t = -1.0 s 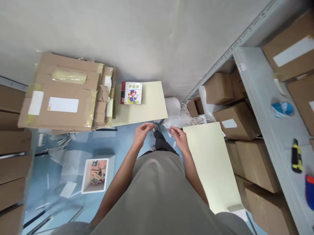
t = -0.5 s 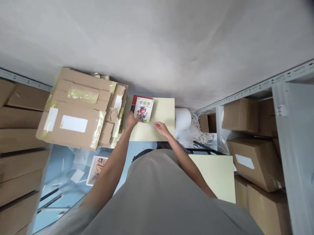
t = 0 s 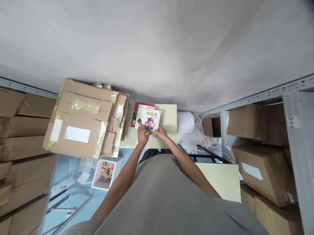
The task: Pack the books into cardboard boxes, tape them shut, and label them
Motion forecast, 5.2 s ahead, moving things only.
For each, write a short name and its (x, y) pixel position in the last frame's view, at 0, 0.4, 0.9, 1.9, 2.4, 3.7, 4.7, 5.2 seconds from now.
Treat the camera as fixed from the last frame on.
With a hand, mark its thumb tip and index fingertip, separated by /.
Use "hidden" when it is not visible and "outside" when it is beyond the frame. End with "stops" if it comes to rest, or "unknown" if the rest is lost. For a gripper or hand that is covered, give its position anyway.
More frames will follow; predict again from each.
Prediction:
children's math book with cartoon cover: (151, 121) (166, 136) (194, 192) outside outside outside outside outside
left hand: (150, 133)/(146, 125) (159, 140)/(155, 135) (180, 191)/(179, 184) outside outside unknown
right hand: (153, 129)/(153, 129) (170, 144)/(169, 142) (195, 211)/(193, 197) outside outside outside outside outside

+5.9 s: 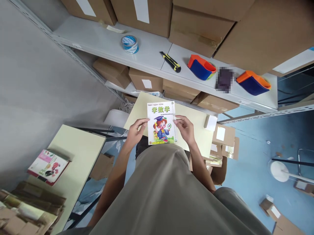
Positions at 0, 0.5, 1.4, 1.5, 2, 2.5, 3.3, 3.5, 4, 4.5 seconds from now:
children's math book with cartoon cover: (161, 123) (158, 118) (177, 120) (173, 116) (148, 110) (147, 107) (145, 104) (145, 101) stops
left hand: (148, 125)/(148, 122) (145, 120)/(147, 122) (175, 129)/(179, 124) (167, 123)/(168, 120) (139, 118)/(139, 115) (130, 126)/(129, 123) (120, 126)/(122, 125) (121, 125)/(124, 125) (123, 121)/(125, 121) (130, 125)/(132, 125)
right hand: (175, 122)/(175, 115) (171, 121)/(168, 123) (166, 124)/(164, 118) (167, 124)/(166, 119) (153, 117)/(155, 111) unknown

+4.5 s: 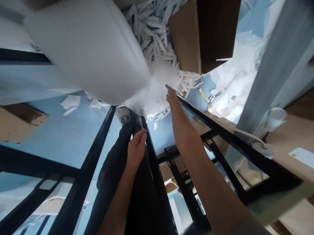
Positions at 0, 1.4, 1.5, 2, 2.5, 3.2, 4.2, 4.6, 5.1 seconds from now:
children's math book with cartoon cover: (269, 207) (269, 207) (269, 207) (269, 207) (269, 207) (269, 207) (269, 207) (262, 209) (296, 230)
white foam wrapping sheet: (155, 91) hidden hidden hidden hidden outside (223, 233) outside outside

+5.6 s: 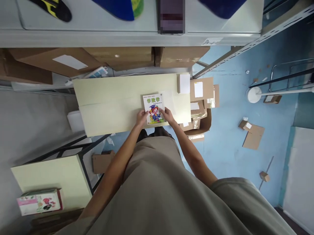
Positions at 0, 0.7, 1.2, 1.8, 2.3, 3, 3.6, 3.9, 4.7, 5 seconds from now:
children's math book with cartoon cover: (155, 108) (156, 106) (156, 105) (156, 104) (156, 104) (155, 104) (141, 107) (141, 110) (140, 108) (135, 109)
white foam wrapping sheet: (140, 114) (150, 110) (152, 108) (153, 108) (154, 107) (154, 106) (141, 109) (141, 111) (140, 110) (135, 111)
left hand: (150, 110)/(147, 112) (152, 110)/(151, 110) (151, 108)/(151, 108) (159, 109)/(150, 107) (159, 109)/(150, 106) (162, 117)/(163, 110) (137, 122)/(135, 119) (133, 121)/(132, 118) (131, 116)/(133, 111) (131, 116)/(132, 113)
right hand: (160, 108)/(159, 111) (170, 106)/(169, 106) (175, 103)/(173, 104) (162, 107)/(160, 101) (164, 104)/(166, 102) (164, 100)/(161, 99) (136, 101)/(136, 96) (131, 102)/(127, 98) (147, 113)/(149, 112) (140, 115)/(143, 114)

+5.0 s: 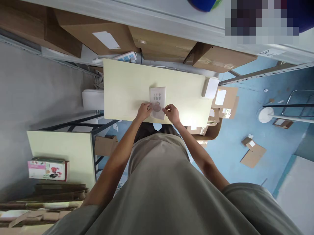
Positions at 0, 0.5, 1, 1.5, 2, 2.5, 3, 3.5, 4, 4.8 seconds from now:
children's math book with cartoon cover: (158, 102) (142, 102) (138, 102) (124, 79) (172, 99) stops
white foam wrapping sheet: (158, 104) (142, 104) (139, 103) (126, 85) (172, 101) stops
yellow and black utility knife: hidden outside outside outside outside outside outside outside (163, 105) (163, 99)
left hand: (152, 109)/(152, 105) (134, 104)/(133, 104) (129, 103)/(130, 102) (107, 89)/(110, 86) (171, 109)/(168, 104) (163, 96)/(160, 89) (139, 33)/(137, 35) (141, 68)/(144, 69) (163, 106)/(162, 109) (156, 101)/(160, 92)
right hand: (163, 109)/(166, 109) (139, 108)/(141, 107) (140, 105)/(140, 103) (114, 91)/(113, 78) (178, 104)/(179, 104) (180, 90)/(181, 87) outside outside (160, 110)/(164, 99) (162, 102)/(166, 96)

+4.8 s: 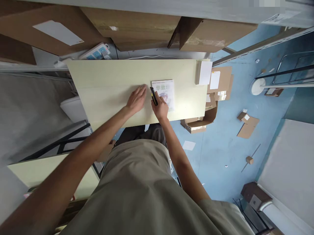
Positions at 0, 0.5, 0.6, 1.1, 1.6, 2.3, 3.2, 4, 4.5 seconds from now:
children's math book with cartoon cover: (164, 95) (164, 95) (164, 95) (164, 95) (164, 95) (164, 95) (163, 97) (165, 95) (156, 93)
white foam wrapping sheet: (164, 97) (164, 97) (164, 97) (164, 97) (164, 97) (164, 97) (163, 99) (165, 96) (155, 95)
yellow and black utility knife: (154, 96) (152, 92) (153, 91) (154, 102) (160, 125) outside outside stops
left hand: (146, 101)/(148, 89) (148, 101)/(149, 88) (149, 101)/(149, 89) (151, 106)/(150, 88) (149, 108)/(147, 89) (104, 67)/(111, 64) (159, 110)/(159, 105) (156, 97)/(156, 97) (129, 111)/(129, 107)
right hand: (153, 101)/(156, 92) (152, 96)/(154, 87) (152, 95)/(154, 87) (155, 105)/(154, 96) (161, 129)/(159, 120) outside (174, 100)/(175, 96) (180, 99)/(175, 93) (174, 112)/(168, 98)

